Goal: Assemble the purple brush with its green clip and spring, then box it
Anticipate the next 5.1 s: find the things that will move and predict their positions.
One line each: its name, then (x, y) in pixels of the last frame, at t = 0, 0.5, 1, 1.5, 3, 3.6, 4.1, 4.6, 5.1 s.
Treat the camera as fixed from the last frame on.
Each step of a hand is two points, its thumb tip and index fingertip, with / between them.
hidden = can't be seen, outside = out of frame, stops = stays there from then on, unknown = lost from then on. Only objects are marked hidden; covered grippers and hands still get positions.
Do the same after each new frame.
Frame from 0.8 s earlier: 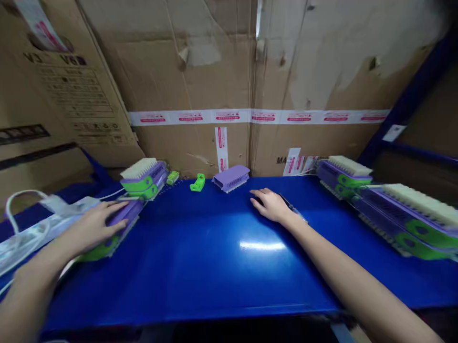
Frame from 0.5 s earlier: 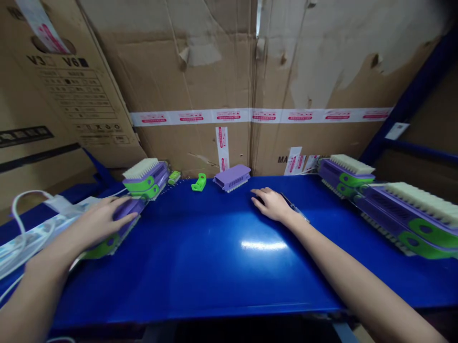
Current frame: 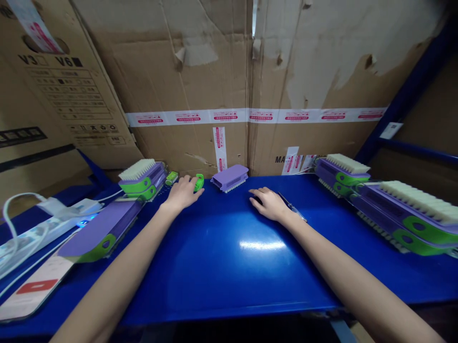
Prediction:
purple brush with white bristles: (230, 178) (230, 178) (230, 178) (230, 178) (230, 185) (232, 185) (228, 189) stops
green U-shaped clip: (198, 182) (199, 181) (199, 181) (197, 176) (252, 187) (253, 186) (246, 189) (248, 189) (248, 186)
left hand: (202, 188)/(198, 179) (200, 190)/(200, 184) (198, 190)/(199, 182) (201, 181)/(196, 176) (235, 197)/(232, 175) (244, 198)/(239, 170) (235, 198)/(239, 181) (238, 199)/(242, 182) (239, 198)/(243, 181)
right hand: (251, 199)/(249, 192) (251, 199)/(249, 192) (251, 200)/(249, 192) (251, 199)/(248, 192) (254, 183)/(255, 180) (250, 186)/(255, 177) (245, 195)/(251, 177) (249, 191)/(253, 175) (247, 191)/(252, 175)

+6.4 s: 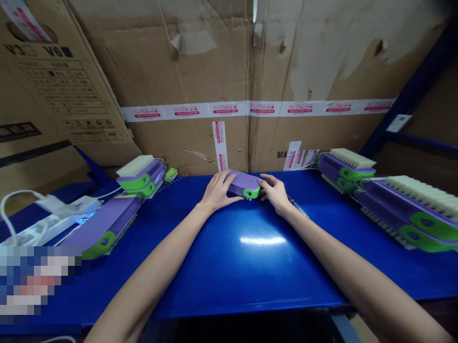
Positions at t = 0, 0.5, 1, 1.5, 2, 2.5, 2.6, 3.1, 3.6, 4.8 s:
purple brush with white bristles: (240, 184) (239, 183) (239, 182) (237, 173) (235, 170) stops
green U-shaped clip: (251, 193) (250, 190) (250, 190) (249, 176) (248, 173) stops
metal coil spring: (169, 184) (169, 184) (169, 184) (169, 184) (169, 184) hidden hidden hidden (204, 182) (210, 197)
small flat green plate: (171, 172) (171, 172) (171, 172) (171, 172) (171, 172) (173, 171) (173, 171) (176, 172) (195, 175) hidden
left hand: (241, 197)/(237, 175) (238, 192)/(234, 177) (238, 193)/(234, 177) (232, 181)/(232, 171) (224, 174)/(223, 166) (184, 179)/(178, 172) (183, 180)/(176, 173) (185, 180)/(180, 177) (203, 186)/(201, 182) (206, 175)/(209, 173)
right hand: (258, 178)/(258, 174) (249, 195)/(254, 170) (250, 192)/(255, 169) (253, 190)/(255, 175) (251, 195)/(247, 190) stops

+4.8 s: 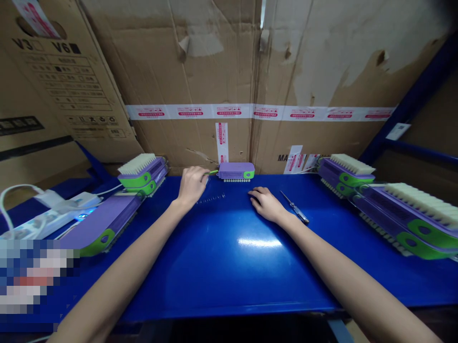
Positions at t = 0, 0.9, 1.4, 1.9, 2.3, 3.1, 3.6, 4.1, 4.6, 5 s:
metal coil spring: (210, 199) (210, 199) (210, 199) hidden hidden (258, 179) (260, 183) (263, 186) (266, 185) (267, 186)
right hand: (252, 198)/(248, 193) (252, 199)/(247, 193) (252, 199)/(247, 193) (252, 199)/(247, 193) (252, 199)/(247, 192) (254, 179)/(266, 173) (258, 179)/(265, 178) (250, 187)/(252, 182) (250, 190)/(252, 179) (245, 192)/(248, 187)

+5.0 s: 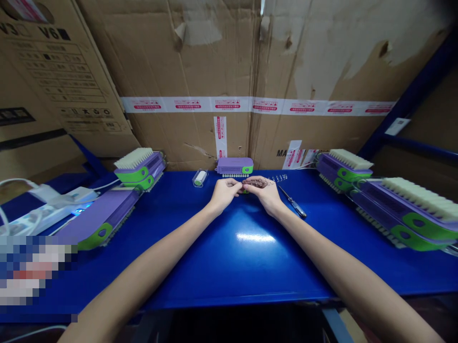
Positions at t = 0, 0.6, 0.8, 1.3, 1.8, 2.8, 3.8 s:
metal coil spring: (266, 180) (263, 183) (264, 182) (260, 183) (257, 187) stops
left hand: (243, 186)/(243, 188) (242, 183)/(244, 183) (240, 192)/(243, 185) (240, 188)/(244, 178) stops

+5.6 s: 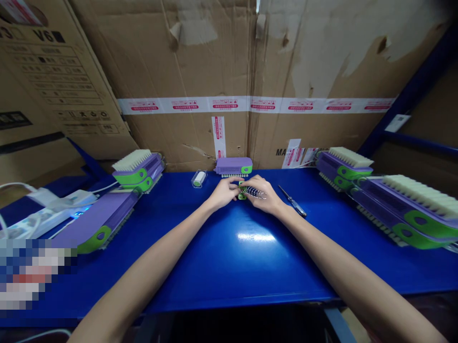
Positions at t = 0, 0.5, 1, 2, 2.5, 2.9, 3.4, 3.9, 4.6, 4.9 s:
left hand: (242, 191)/(245, 181) (242, 191)/(245, 181) (240, 191)/(244, 181) (239, 191)/(242, 182) (239, 190)/(244, 181) (239, 190)/(245, 180) (243, 192)/(246, 182) (241, 195)/(247, 181) (243, 197)/(249, 182) (244, 202)/(249, 185)

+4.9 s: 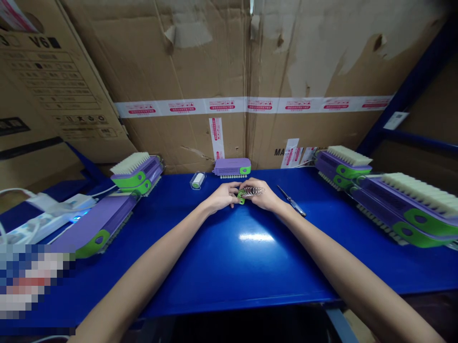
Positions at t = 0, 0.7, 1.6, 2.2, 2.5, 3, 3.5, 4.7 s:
purple brush with white bristles: (232, 168) (232, 168) (232, 168) (232, 168) (232, 168) (231, 168) (239, 171) (241, 176)
green U-shaped clip: (245, 171) (245, 171) (245, 171) (245, 171) (245, 171) (242, 171) (251, 176) (254, 183)
metal coil spring: (250, 191) (254, 189) (257, 173) (220, 159) (200, 165) (204, 169) (210, 172) hidden
small flat green plate: (241, 195) (241, 186) (238, 186) (205, 171) (185, 171) (191, 174) (196, 173) (219, 177)
left hand: (242, 203)/(247, 185) (245, 200)/(244, 178) (248, 192)/(236, 182) (204, 157)/(203, 163) (182, 158)/(183, 163) (192, 162)/(192, 166) (197, 161)/(197, 165) (220, 170)/(221, 169)
right hand: (244, 195)/(240, 192) (242, 188)/(239, 184) (241, 187)/(243, 178) (249, 184)/(246, 178) (252, 183)/(252, 169) (247, 178)/(239, 162) (254, 179)/(250, 168) (255, 185)/(252, 174)

